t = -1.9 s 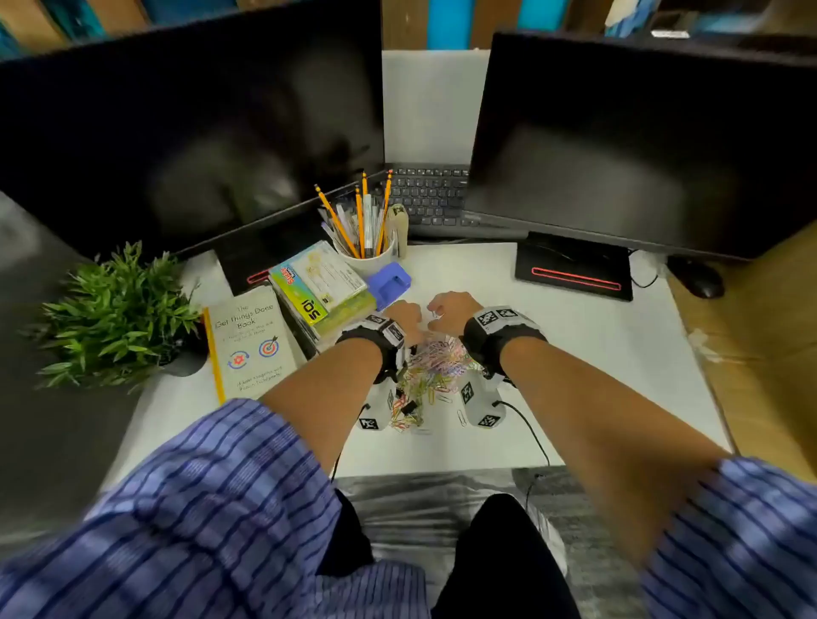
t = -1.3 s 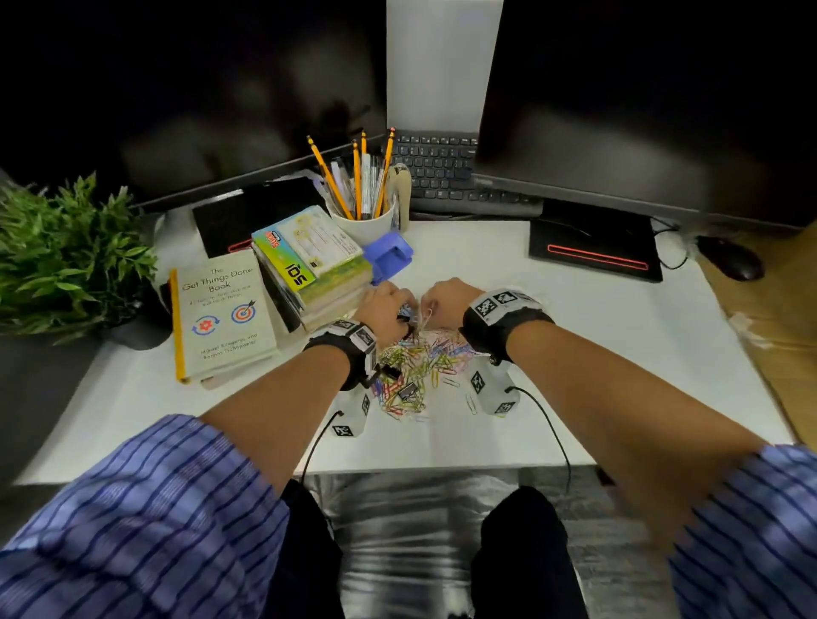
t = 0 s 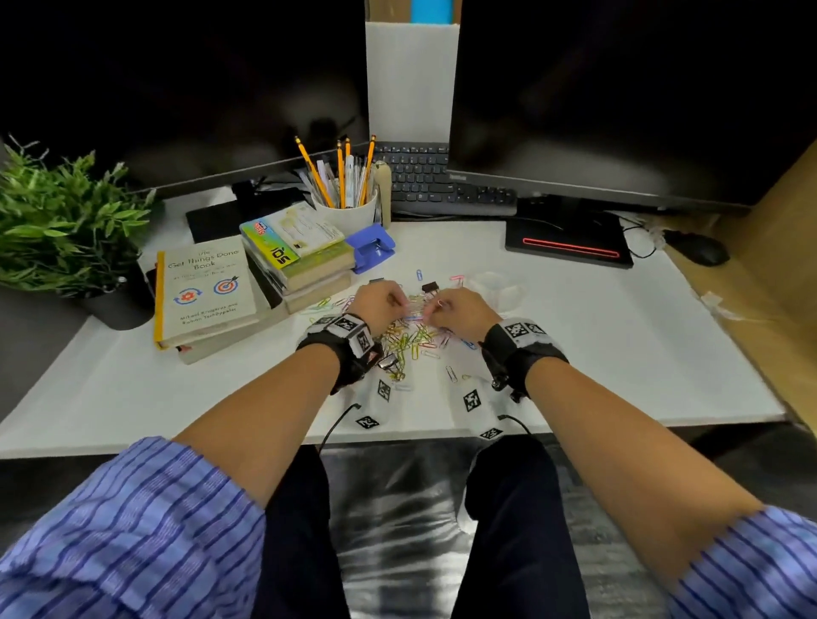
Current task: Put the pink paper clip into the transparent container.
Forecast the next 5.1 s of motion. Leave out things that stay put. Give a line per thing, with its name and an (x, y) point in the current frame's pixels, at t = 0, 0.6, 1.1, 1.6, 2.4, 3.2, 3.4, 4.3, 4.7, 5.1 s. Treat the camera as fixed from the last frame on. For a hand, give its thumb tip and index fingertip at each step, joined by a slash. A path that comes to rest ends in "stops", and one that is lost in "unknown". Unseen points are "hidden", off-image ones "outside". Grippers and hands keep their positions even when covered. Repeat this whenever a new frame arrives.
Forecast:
left hand: (405, 309)/(403, 304) (380, 289)/(391, 276) (404, 298)/(406, 283) (408, 293)/(406, 297) (391, 277)/(393, 291) (402, 285)/(407, 287) (418, 303)/(408, 292) (429, 324)/(422, 313) (421, 319)/(420, 314) (415, 317)/(417, 317)
right hand: (430, 318)/(426, 322) (447, 282)/(444, 273) (429, 303)/(429, 294) (452, 286)/(441, 293) (489, 278)/(497, 287) (459, 281)/(444, 283) (457, 309)/(443, 304) (444, 307)/(441, 302) (449, 306)/(445, 304) (454, 290)/(452, 293)

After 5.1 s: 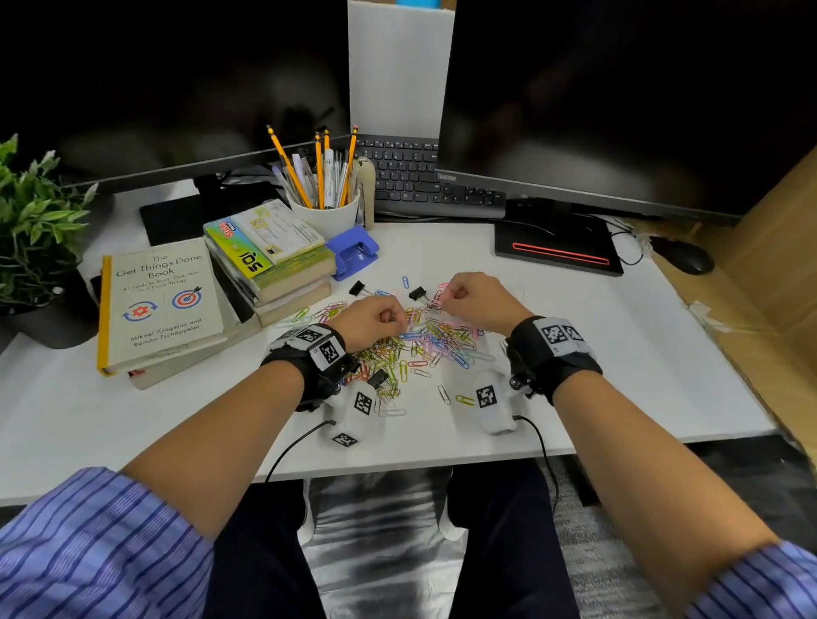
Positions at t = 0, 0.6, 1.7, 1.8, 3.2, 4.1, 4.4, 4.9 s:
small bunch of pink paper clips: hidden hidden hidden hidden (390, 303) (390, 294) (411, 281) (492, 290)
left hand: (403, 329)/(406, 330) (409, 338)/(404, 334) (400, 315)/(387, 322) (400, 317)/(387, 323) (396, 308)/(391, 307) (390, 303)/(392, 305) (412, 285)/(411, 289) (485, 289)/(481, 299)
right hand: (445, 301)/(443, 304) (451, 297)/(453, 305) (488, 278)/(482, 285) (487, 278)/(477, 282) (426, 306)/(405, 303) (483, 296)/(476, 296) (505, 284)/(496, 287) (524, 290)/(530, 279)

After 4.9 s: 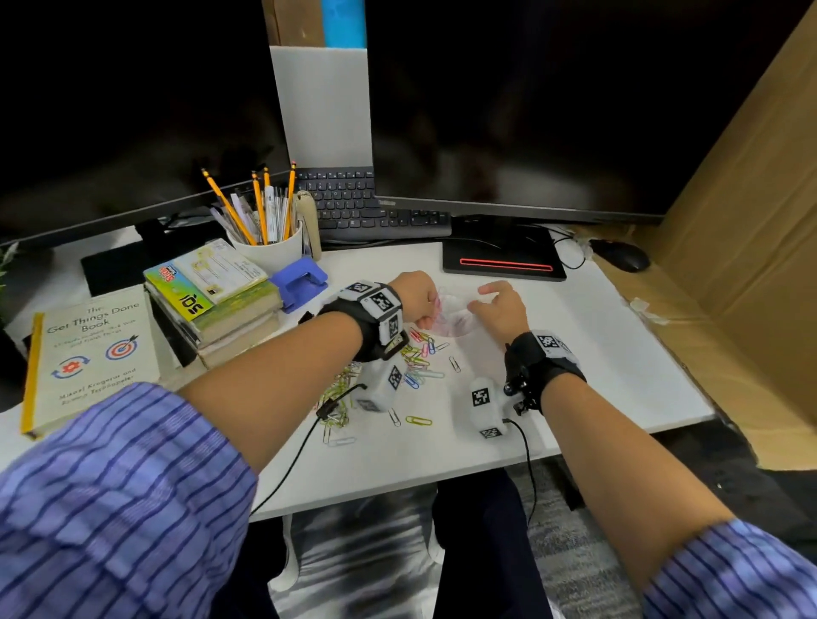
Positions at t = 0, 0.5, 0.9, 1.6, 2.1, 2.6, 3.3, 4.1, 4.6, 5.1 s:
left hand: (429, 308)/(428, 317) (461, 309)/(464, 301) (408, 317)/(411, 315) (397, 367)/(400, 356) (388, 353)/(397, 354) (435, 364)/(408, 353) (371, 326)/(391, 342) (390, 364)/(390, 358) (396, 363)/(397, 351) (399, 353)/(395, 347)
right hand: (469, 304)/(475, 293) (470, 313)/(468, 301) (464, 290)/(464, 288) (425, 382)/(431, 369) (424, 362)/(425, 364) (433, 353)/(428, 352) (460, 332)/(449, 333) (421, 364)/(424, 363) (439, 323)/(434, 325) (473, 298)/(472, 297)

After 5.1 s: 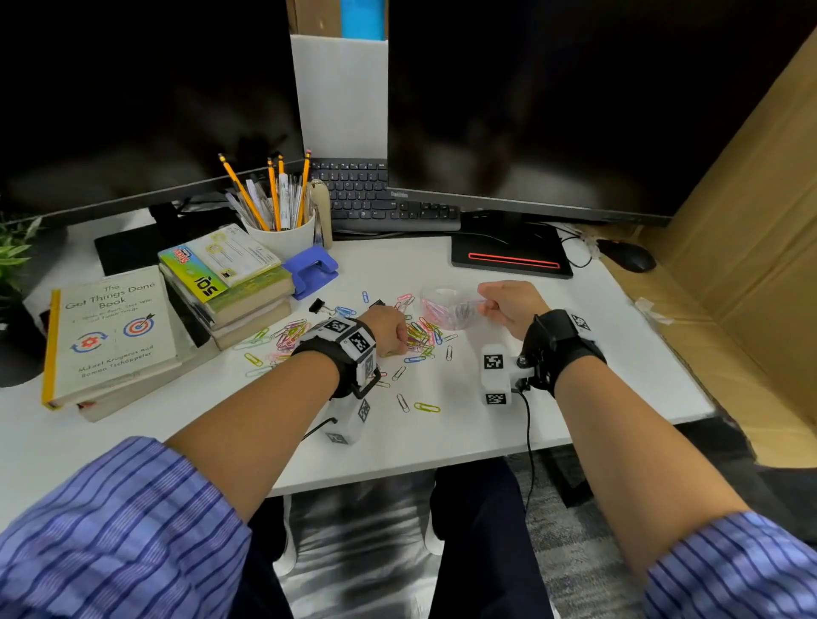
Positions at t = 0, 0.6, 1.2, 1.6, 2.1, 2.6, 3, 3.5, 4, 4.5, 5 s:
left hand: (407, 342)/(404, 336) (389, 311)/(390, 313) (386, 334)/(383, 329) (356, 320)/(342, 324) (364, 317)/(355, 320) (370, 334)/(354, 332) (368, 327)/(354, 327) (365, 325)/(356, 325) (382, 296)/(374, 309) (438, 297)/(431, 305) (454, 292)/(444, 302)
right hand: (481, 290)/(481, 289) (475, 290)/(472, 287) (414, 336)/(409, 333) (405, 354)/(407, 344) (405, 344)/(404, 334) (402, 343)/(398, 340) (404, 329)/(415, 338) (476, 288)/(471, 290) (478, 311)/(485, 297) (471, 313)/(472, 308) (476, 301)/(475, 313)

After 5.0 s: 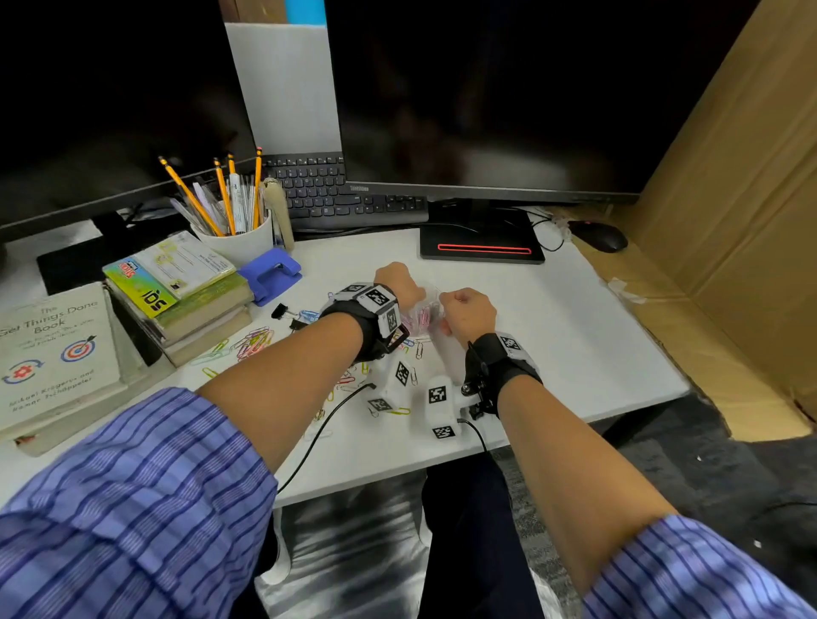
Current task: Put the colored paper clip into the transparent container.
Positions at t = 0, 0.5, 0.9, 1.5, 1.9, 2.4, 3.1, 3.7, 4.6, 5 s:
pink paper clip: hidden hidden hidden hidden hidden hidden hidden hidden (298, 321) (307, 375)
black binder clip: hidden hidden hidden (304, 401) (304, 401) (304, 401) (304, 401) (304, 401) (304, 401) (312, 379)
left hand: (422, 287)/(412, 298) (387, 286)/(393, 291) (315, 300)/(308, 303) (255, 366)/(255, 338) (223, 383)/(237, 358) (197, 383)/(203, 364) (201, 358)/(216, 349) (243, 364)/(235, 359) (258, 378)/(241, 371) (271, 371)/(250, 382)
right hand: (446, 294)/(445, 307) (443, 298)/(442, 304) (409, 271)/(406, 271) (343, 349)/(332, 339) (282, 391)/(269, 372) (276, 350)/(265, 352) (284, 322)/(277, 327) (293, 344)/(284, 343) (302, 331)/(293, 328) (299, 386)/(290, 409)

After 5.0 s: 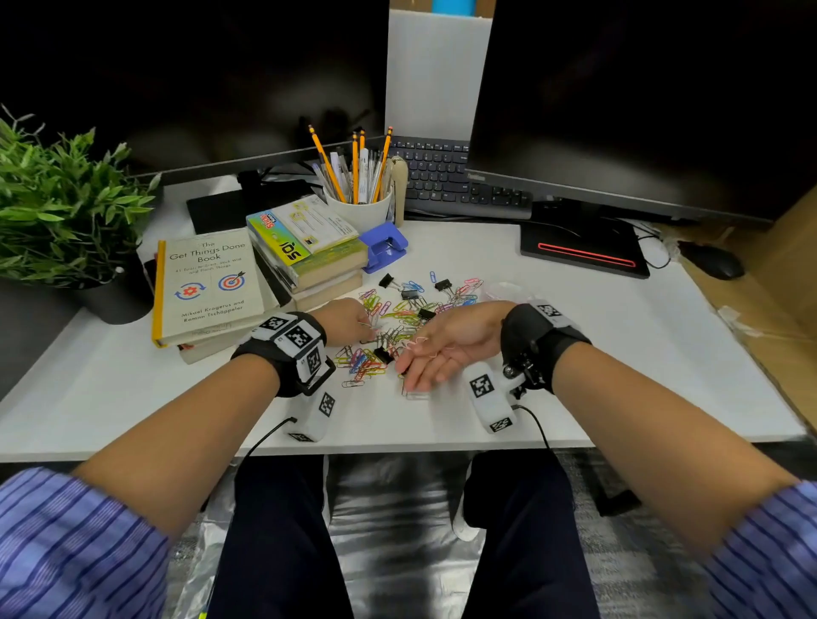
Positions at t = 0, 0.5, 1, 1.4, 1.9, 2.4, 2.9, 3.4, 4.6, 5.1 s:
pink paper clip: (419, 340) (445, 291) (496, 259) (508, 275) hidden hidden hidden hidden hidden hidden
black binder clip: (415, 346) (425, 324) hidden hidden hidden hidden hidden hidden hidden hidden
left hand: (378, 332)/(360, 338) (384, 303)/(378, 306) (422, 298)/(424, 315) (459, 277)/(473, 290) (486, 287)/(479, 291) (506, 284)/(504, 284) (519, 289)/(516, 290) (505, 279)/(507, 275) (424, 317)/(423, 295) (441, 320)/(439, 311)
right hand: (410, 349)/(401, 367) (437, 294)/(428, 308) (491, 266)/(478, 266) (511, 281)/(502, 284) (500, 302)/(500, 302) (540, 268)/(526, 264) (526, 276)/(515, 264) (551, 280)/(530, 274) (473, 336)/(466, 306) (456, 318)/(458, 311)

